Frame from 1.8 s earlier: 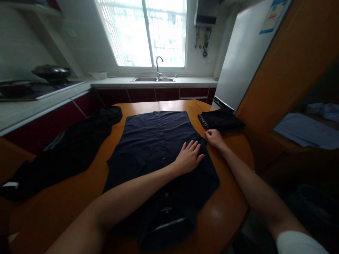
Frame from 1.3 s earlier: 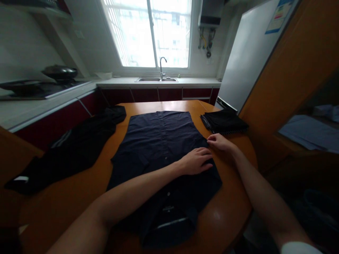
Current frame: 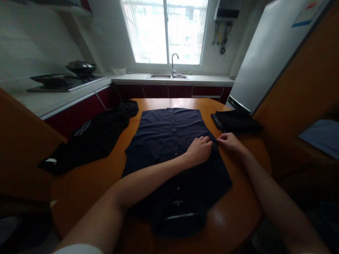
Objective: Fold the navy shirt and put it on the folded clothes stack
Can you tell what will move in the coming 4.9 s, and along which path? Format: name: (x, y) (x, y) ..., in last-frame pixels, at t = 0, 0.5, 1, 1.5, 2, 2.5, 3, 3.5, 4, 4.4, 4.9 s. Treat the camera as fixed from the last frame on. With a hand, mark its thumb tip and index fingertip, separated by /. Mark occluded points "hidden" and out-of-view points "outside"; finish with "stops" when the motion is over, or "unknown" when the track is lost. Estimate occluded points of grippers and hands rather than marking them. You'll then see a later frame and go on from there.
left hand: (210, 148)/(212, 146) (213, 154)/(218, 149) (220, 168)/(225, 159) (220, 170)/(226, 160) (219, 171)/(227, 160) (219, 173)/(228, 164) (206, 139)/(208, 137) (210, 138)/(207, 134) (211, 138)/(213, 134) (211, 138)/(214, 134) (227, 168)/(224, 151)

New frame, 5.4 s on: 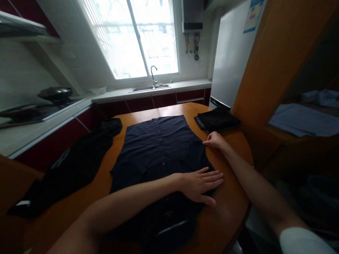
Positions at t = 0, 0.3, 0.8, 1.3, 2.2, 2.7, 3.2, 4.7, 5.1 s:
left hand: (217, 207)/(228, 182) (183, 159)/(192, 151) (144, 172)/(144, 161) (141, 169)/(139, 159) outside/(145, 211) outside/(161, 220) (148, 240)/(161, 214) (161, 214)/(169, 199) (162, 212)/(166, 206)
right hand: (203, 144)/(207, 143) (207, 133)/(208, 138) (185, 150)/(189, 141) (186, 151)/(188, 142) (201, 223)/(183, 193) (195, 230)/(173, 225) (191, 221)/(176, 213) (181, 204)/(168, 194) (179, 204)/(171, 201)

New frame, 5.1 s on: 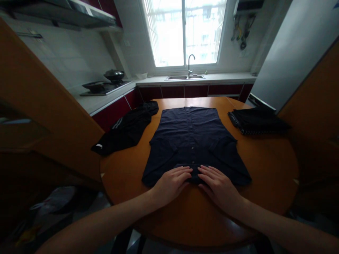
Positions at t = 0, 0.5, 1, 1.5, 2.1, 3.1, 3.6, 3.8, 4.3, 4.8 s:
navy button-up shirt: (193, 145) (193, 145) (192, 145) (192, 146) (193, 145) (193, 145) (192, 140) stops
left hand: (189, 183)/(192, 180) (193, 198)/(198, 172) (193, 203)/(199, 174) (174, 196)/(177, 172) (173, 193)/(177, 171) (184, 179)/(194, 170) (183, 161)/(185, 162) (182, 153)/(183, 155) (166, 151)/(170, 150) (167, 143)/(165, 147)
right hand: (203, 182)/(197, 178) (201, 193)/(195, 171) (199, 202)/(194, 175) (219, 197)/(214, 173) (218, 195)/(214, 171) (203, 180)/(195, 169) (205, 163)/(206, 165) (204, 153)/(203, 154) (214, 150)/(212, 148) (218, 140)/(222, 145)

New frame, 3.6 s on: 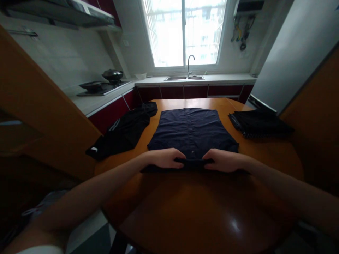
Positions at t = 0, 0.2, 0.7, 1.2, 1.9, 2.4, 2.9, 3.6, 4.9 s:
navy button-up shirt: (192, 143) (191, 140) (191, 139) (192, 137) (189, 130) (189, 131) (190, 129) (188, 128) (193, 152)
left hand: (183, 168)/(185, 168) (182, 158)/(183, 160) (165, 156)/(169, 155) (166, 147)/(164, 151) (170, 125)/(168, 127) (169, 124)/(167, 124) (194, 137)/(194, 128) (164, 150)/(168, 139) (177, 140)/(175, 143)
right hand: (206, 169)/(207, 171) (205, 158)/(204, 159) (216, 155)/(213, 153) (219, 144)/(224, 149) (208, 125)/(213, 127) (208, 122)/(209, 123) (191, 135)/(192, 128) (212, 147)/(207, 138) (212, 144)/(211, 144)

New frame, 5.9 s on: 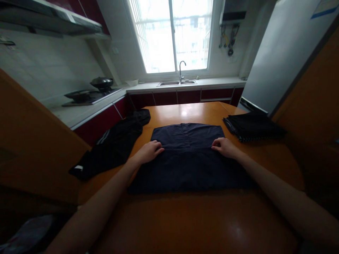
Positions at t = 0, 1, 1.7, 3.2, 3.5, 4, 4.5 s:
left hand: (164, 149)/(162, 151) (187, 172)/(191, 156) (187, 172)/(191, 155) (196, 164)/(201, 151) (190, 165)/(188, 150) (158, 153)/(160, 151) (157, 150)/(154, 156)
right hand: (212, 147)/(212, 148) (216, 146)/(219, 151) (223, 150)/(224, 149) (195, 162)/(195, 148) (205, 159)/(209, 147) (210, 158)/(213, 147) (210, 159)/(213, 147)

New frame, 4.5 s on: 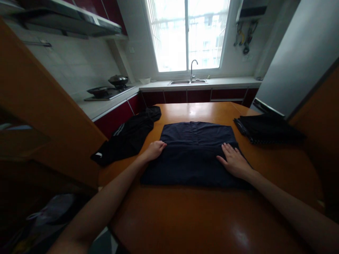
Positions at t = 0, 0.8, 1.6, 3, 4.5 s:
left hand: (166, 144)/(164, 150) (185, 158)/(185, 145) (169, 142)/(168, 144) (151, 177)/(165, 171) (175, 145)/(170, 148)
right hand: (218, 157)/(222, 146) (210, 160)/(211, 148) (228, 143)/(227, 146) (243, 182)/(228, 174) (228, 148)/(228, 146)

